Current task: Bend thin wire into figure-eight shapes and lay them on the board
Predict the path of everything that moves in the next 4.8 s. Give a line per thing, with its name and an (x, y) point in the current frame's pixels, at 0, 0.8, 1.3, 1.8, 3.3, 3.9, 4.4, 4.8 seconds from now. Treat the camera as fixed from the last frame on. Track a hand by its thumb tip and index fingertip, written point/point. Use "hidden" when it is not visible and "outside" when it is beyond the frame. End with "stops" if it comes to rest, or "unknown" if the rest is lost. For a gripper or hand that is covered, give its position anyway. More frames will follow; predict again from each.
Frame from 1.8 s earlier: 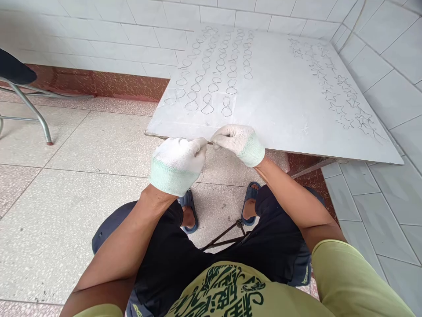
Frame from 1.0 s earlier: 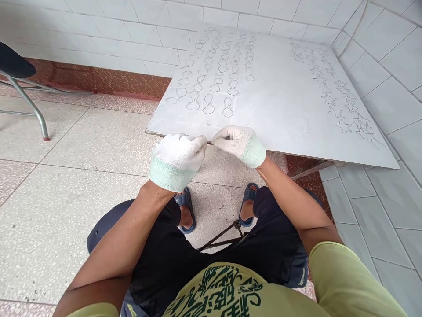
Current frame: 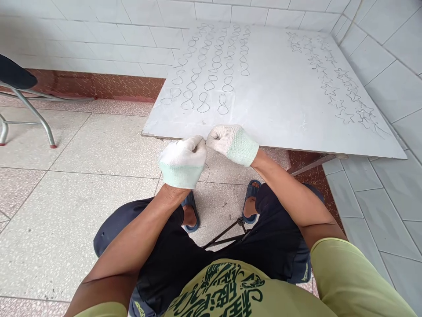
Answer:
thin bent wire: (207, 160) (206, 153) (208, 165) (207, 165) (204, 161) (203, 158) (207, 159) (205, 146)
right hand: (207, 141)/(212, 147) (202, 140)/(210, 148) (205, 144)/(217, 155) (205, 144)/(218, 154) (205, 142)/(207, 150) (203, 136)/(206, 149) (203, 137)/(207, 148) (204, 129)/(209, 139)

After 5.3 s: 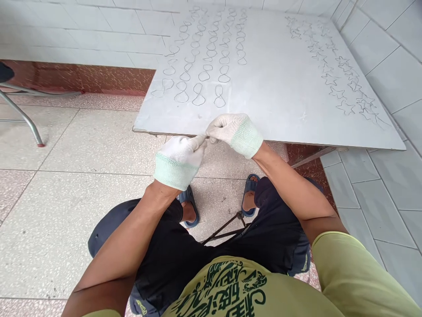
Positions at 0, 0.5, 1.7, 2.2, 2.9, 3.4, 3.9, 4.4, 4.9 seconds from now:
thin bent wire: (206, 139) (206, 138) (208, 138) (208, 134) (208, 135) (208, 134) (206, 124) (211, 132) (209, 131)
right hand: (206, 131)/(208, 138) (205, 130)/(213, 140) (205, 138)/(210, 145) (211, 132)/(217, 140) (210, 134)/(215, 143) (206, 130)/(210, 137) (206, 122)/(213, 133) (213, 133)/(218, 139) (212, 132)/(215, 139)

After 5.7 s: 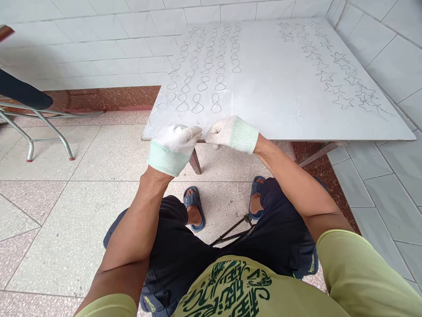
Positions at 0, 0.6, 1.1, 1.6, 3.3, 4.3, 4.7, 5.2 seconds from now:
left hand: (196, 133)/(198, 138) (201, 136)/(200, 153) (201, 136)/(202, 152) (201, 137)/(205, 144) (203, 132)/(203, 149) (207, 140)/(213, 146) (207, 139)/(212, 144) (202, 137)/(207, 138)
right hand: (206, 140)/(212, 147) (208, 141)/(213, 149) (208, 138)/(214, 146) (211, 141)/(219, 149) (205, 138)/(211, 144) (209, 136)/(212, 144) (208, 135)/(208, 141) (204, 128)/(205, 136)

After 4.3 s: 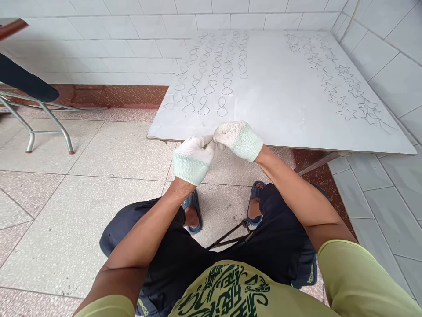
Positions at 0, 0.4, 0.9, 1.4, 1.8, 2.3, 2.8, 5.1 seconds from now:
thin bent wire: (214, 139) (215, 140) (211, 135) (210, 137) (215, 148) (211, 157) (213, 137) (217, 145)
left hand: (212, 142)/(217, 149) (212, 141)/(217, 146) (208, 139)/(212, 140) (205, 137)/(203, 125) (212, 136)/(212, 145) (210, 132)/(212, 141) (216, 140)/(219, 140) (209, 148)/(217, 152)
right hand: (214, 138)/(217, 147) (213, 137)/(213, 144) (210, 130)/(210, 138) (213, 142)/(219, 150) (217, 143)/(221, 151) (215, 138)/(220, 146) (210, 132)/(213, 138) (216, 145)/(222, 151)

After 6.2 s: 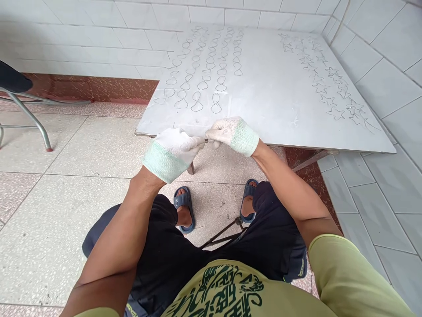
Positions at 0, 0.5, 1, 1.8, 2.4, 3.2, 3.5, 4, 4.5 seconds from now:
thin bent wire: (205, 138) (214, 125) (207, 136) (203, 135) (205, 129) (206, 130) (207, 131) (205, 124) (194, 117)
left hand: (200, 142)/(205, 144) (199, 145)/(204, 154) (201, 144)/(204, 154) (197, 140)/(196, 152) (200, 130)/(202, 134) (211, 136)/(207, 128) (209, 134)/(207, 139) (200, 135)/(198, 142) (189, 125)/(189, 138)
right hand: (203, 135)/(210, 143) (198, 117)/(209, 134) (211, 137)/(206, 136) (208, 136)/(203, 132) (208, 127)/(204, 122) (207, 129)/(205, 129) (208, 132)/(206, 133) (216, 112)/(211, 116) (198, 134)/(196, 137)

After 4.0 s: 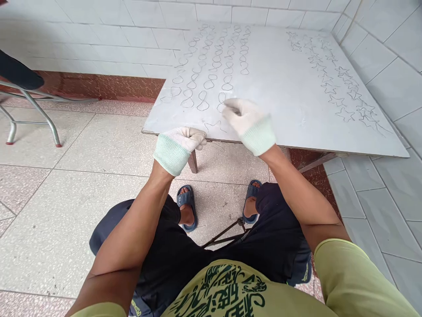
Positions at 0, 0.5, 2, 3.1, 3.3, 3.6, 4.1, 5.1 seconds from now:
thin bent wire: (211, 124) (201, 116) (207, 131) (205, 120) (205, 119) (202, 118) (204, 119) (200, 117)
left hand: (206, 135)/(204, 142) (196, 125)/(196, 138) (202, 143)/(199, 151) (201, 138)/(197, 146) (198, 138)/(196, 146) (197, 136)/(195, 145) unknown
right hand: (223, 113)/(217, 116) (204, 134)/(202, 137) (208, 124)/(211, 134) (207, 135)/(211, 146) (208, 133)/(208, 143) (208, 135)/(203, 140) (210, 134)/(211, 148) (204, 138)/(197, 137)

